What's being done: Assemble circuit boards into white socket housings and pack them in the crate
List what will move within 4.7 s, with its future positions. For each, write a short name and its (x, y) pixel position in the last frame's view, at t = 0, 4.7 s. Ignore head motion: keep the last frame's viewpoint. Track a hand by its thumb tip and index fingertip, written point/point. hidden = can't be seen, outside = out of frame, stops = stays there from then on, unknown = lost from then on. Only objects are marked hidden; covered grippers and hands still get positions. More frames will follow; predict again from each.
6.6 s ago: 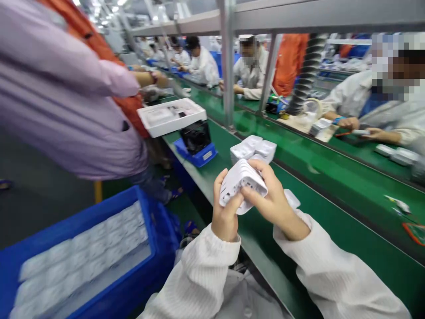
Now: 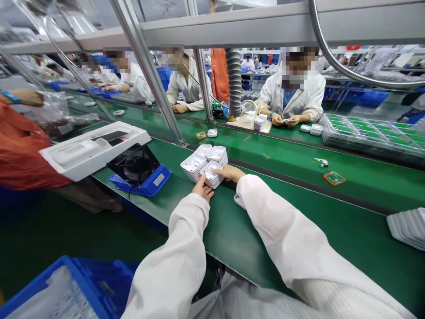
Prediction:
right hand: (210, 170)/(216, 171) (194, 159)/(198, 167)

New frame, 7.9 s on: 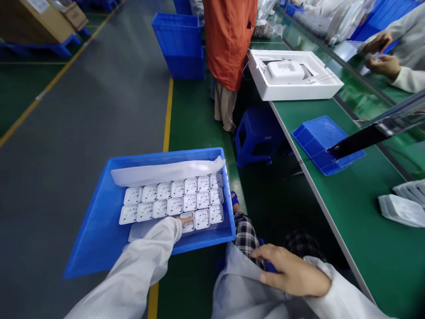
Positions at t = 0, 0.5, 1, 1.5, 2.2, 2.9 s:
stack of white socket housings: outside outside outside outside outside (302, 269)
right hand: (262, 281)/(251, 257) outside/(318, 304) outside outside outside (320, 278)/(304, 244)

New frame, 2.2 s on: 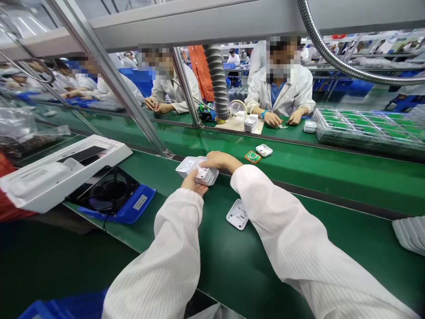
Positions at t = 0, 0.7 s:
stack of white socket housings: (207, 175) outside
left hand: (198, 170)/(200, 173) outside
right hand: (198, 168)/(207, 167) outside

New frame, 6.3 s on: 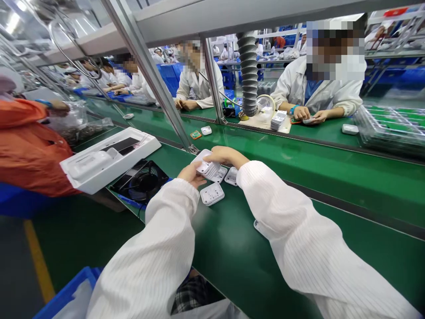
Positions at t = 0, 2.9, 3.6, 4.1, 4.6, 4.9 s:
stack of white socket housings: (210, 167) outside outside outside hidden hidden
left hand: (202, 163)/(204, 163) outside unknown
right hand: (202, 163)/(212, 162) outside outside outside outside (253, 195)/(254, 187)

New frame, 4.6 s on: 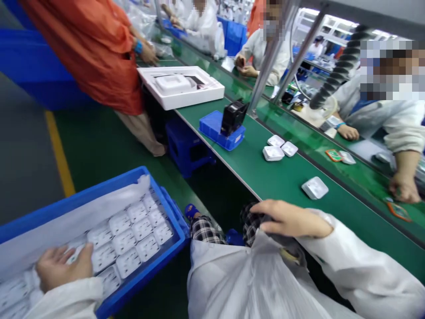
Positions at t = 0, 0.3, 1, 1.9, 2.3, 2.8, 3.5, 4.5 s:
white socket housing: (290, 149) (290, 149) (283, 136) (277, 138) stops
left hand: (99, 245)/(49, 243) (211, 196)/(197, 179) (266, 165)/(257, 152) (311, 180)/(293, 162) (326, 194)/(304, 170) (299, 223)/(301, 203) outside (176, 210)/(170, 202)
right hand: (262, 227)/(249, 211) (318, 162)/(315, 159) (293, 133)/(289, 134) (329, 155)/(326, 149) (388, 226)/(383, 216) (348, 191)/(341, 182) (230, 226)/(216, 215) (201, 196)/(192, 183)

